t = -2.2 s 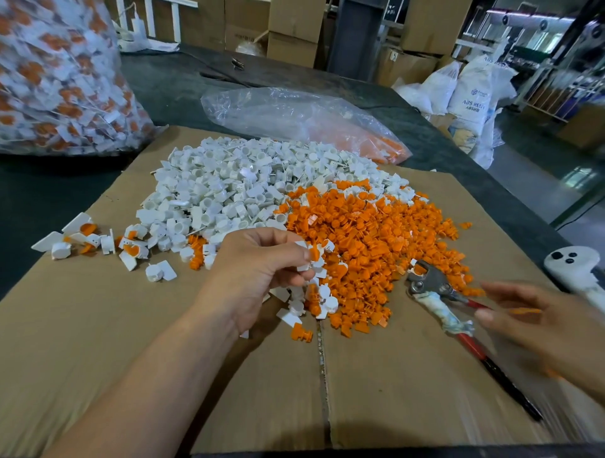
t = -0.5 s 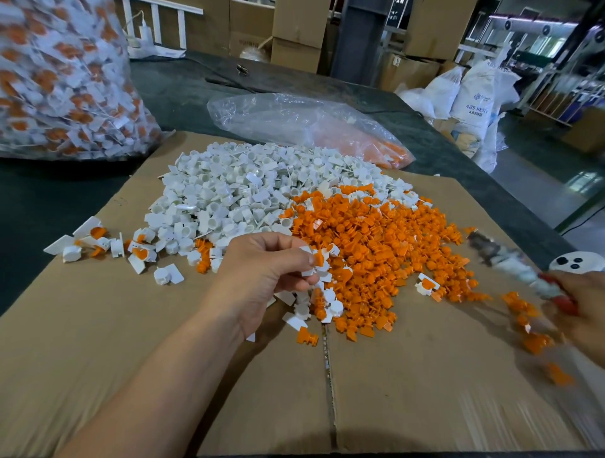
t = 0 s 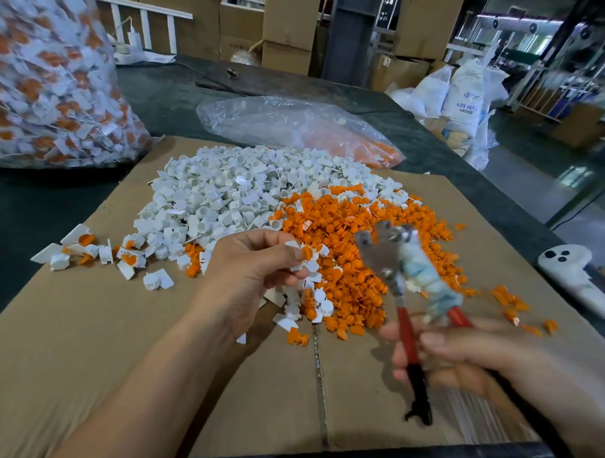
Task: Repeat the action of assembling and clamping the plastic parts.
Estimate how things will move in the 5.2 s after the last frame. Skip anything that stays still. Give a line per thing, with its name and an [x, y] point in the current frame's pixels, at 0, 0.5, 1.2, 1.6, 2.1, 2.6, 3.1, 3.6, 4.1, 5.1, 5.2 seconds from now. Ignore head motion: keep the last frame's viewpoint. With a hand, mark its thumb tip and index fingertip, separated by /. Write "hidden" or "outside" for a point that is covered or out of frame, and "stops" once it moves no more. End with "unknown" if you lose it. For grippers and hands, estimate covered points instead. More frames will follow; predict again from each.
red-handled crimping pliers: hidden hidden [361, 283] [361, 289] [360, 293] [363, 294] [363, 296] [358, 295] [355, 296] [389, 291] [421, 295]

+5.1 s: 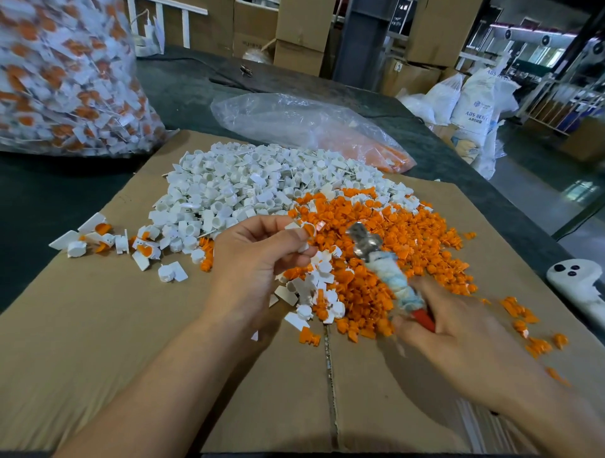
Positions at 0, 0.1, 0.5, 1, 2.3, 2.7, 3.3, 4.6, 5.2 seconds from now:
red-handled crimping pliers: [406, 296] [437, 301] [469, 328] [463, 328] [466, 333] stops
white and orange plastic assembly: [302, 229] [304, 229] [310, 234] [317, 241] [328, 251] [328, 250] [332, 258] [101, 223] [106, 229]
left hand: [309, 235]/[304, 232] [313, 237]/[306, 232] [304, 228]/[309, 230] [314, 235]/[316, 239] [318, 242]/[325, 263] [320, 242]/[326, 262] [320, 241]/[323, 260] [112, 218]/[126, 216] [221, 212]/[220, 207]
right hand: [384, 316]/[413, 321] [409, 326]/[437, 328] [452, 357]/[454, 315] [461, 365]/[451, 296] [324, 254]/[326, 229] [324, 254]/[324, 230] [322, 261]/[329, 233] [332, 260]/[335, 245] [348, 259]/[346, 241]

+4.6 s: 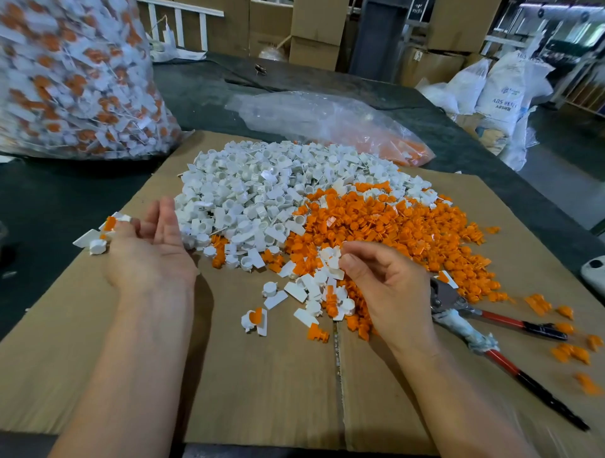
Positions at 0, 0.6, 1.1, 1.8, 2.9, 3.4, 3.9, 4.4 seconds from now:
white plastic housing: hidden hidden [251, 231] [262, 225] [301, 235] [317, 245] [325, 249] [327, 251]
orange plastic insert: hidden hidden hidden hidden [370, 257] [374, 242] [349, 244] [341, 248]
left hand: [128, 217]/[140, 214] [230, 209]/[228, 204] [264, 235]/[256, 207] [278, 216]/[287, 216] [303, 243]/[310, 223] [318, 257]/[329, 231] [324, 259]/[337, 233] [330, 263]/[341, 238]
right hand: [340, 255]/[342, 240] [355, 254]/[353, 236] [357, 250]/[358, 236] [378, 242]/[377, 232] [365, 253]/[369, 249] [368, 242]/[363, 221] [338, 249]/[344, 228] [336, 248]/[337, 232]

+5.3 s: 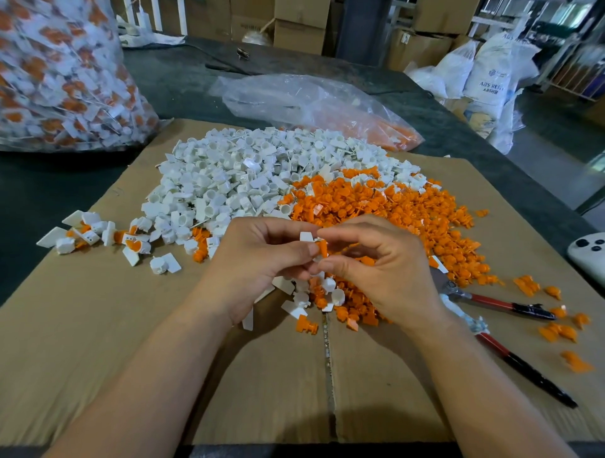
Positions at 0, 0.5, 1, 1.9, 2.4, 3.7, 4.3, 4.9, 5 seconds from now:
left hand: [319, 250]/[328, 235] [312, 253]/[334, 235] [322, 258]/[331, 238] [318, 255]/[325, 240] [318, 254]/[316, 245] [314, 248]/[308, 242] stops
right hand: [315, 257]/[318, 218] [321, 252]/[322, 219] [321, 255]/[319, 223] [315, 256]/[319, 222] [314, 256]/[316, 221] [321, 252]/[314, 234] stops

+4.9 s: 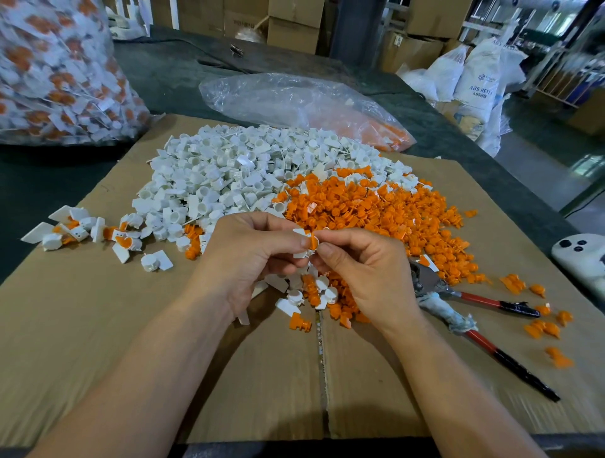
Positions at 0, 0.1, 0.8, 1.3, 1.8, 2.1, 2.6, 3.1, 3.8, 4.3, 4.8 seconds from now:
red-handled crimping pliers: [461, 314] [461, 314] [461, 314] [461, 314] [461, 314] [465, 315] [480, 302] [513, 270] [371, 257] [364, 262] [366, 267]
white plastic housing: [302, 240] [302, 240] [303, 240] [304, 241] [298, 232] [295, 234] [293, 233] [295, 224] [295, 203] stops
orange plastic insert: [314, 243] [313, 243] [314, 246] [314, 248] [310, 240] [307, 241] [306, 240] [308, 229] [308, 206] stops
left hand: [310, 247]/[302, 240] [310, 247]/[301, 239] [313, 249]/[302, 239] [311, 251]/[304, 239] [306, 243]/[300, 235] [303, 243]/[296, 237] [302, 244]/[297, 237] [304, 233]/[295, 224] [305, 209]/[297, 202] stops
right hand: [317, 246]/[310, 232] [317, 245]/[309, 232] [314, 246]/[309, 234] [315, 245]/[310, 235] [453, 304]/[451, 259] [496, 378]/[457, 278] [484, 315]/[475, 304] [486, 281]/[522, 300] [352, 267]/[361, 222] [347, 272]/[352, 240] [351, 277]/[364, 275]

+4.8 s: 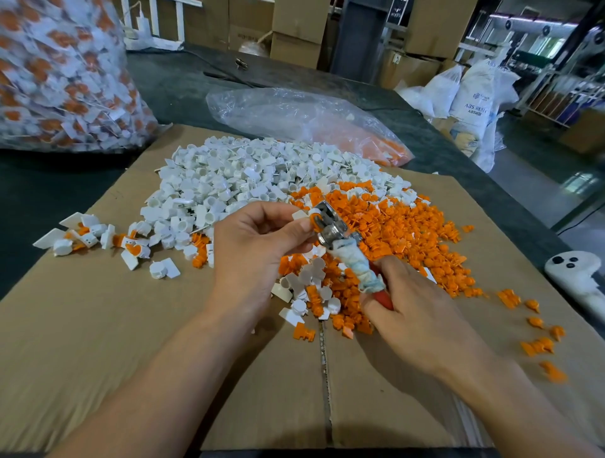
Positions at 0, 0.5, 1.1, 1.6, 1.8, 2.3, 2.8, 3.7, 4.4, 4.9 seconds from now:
red-handled crimping pliers: [371, 280] [371, 278] [365, 279] [361, 281] [360, 283] [361, 286] [377, 284] [478, 328] [467, 318] [467, 318]
white plastic housing: [302, 217] [302, 219] [299, 221] [295, 222] [295, 223] [295, 223] [288, 222] [291, 227] [169, 186] hidden
orange plastic insert: [314, 221] [315, 223] [311, 224] [307, 226] [307, 226] [308, 228] [300, 222] [298, 222] [156, 183] hidden
left hand: [313, 222]/[305, 216] [314, 227]/[306, 218] [311, 226]/[302, 219] [304, 225]/[299, 221] [303, 227]/[299, 221] [304, 228]/[301, 223] [297, 224]/[291, 219] [289, 221]/[286, 221] [169, 196]/[182, 188] unknown
right hand: [354, 289]/[367, 287] [358, 286]/[385, 298] [349, 291]/[371, 300] [347, 291]/[370, 303] [349, 292]/[373, 306] [348, 296]/[374, 310] [363, 297]/[381, 291] [462, 353]/[471, 318] [487, 290]/[460, 276] [436, 295]/[409, 279]

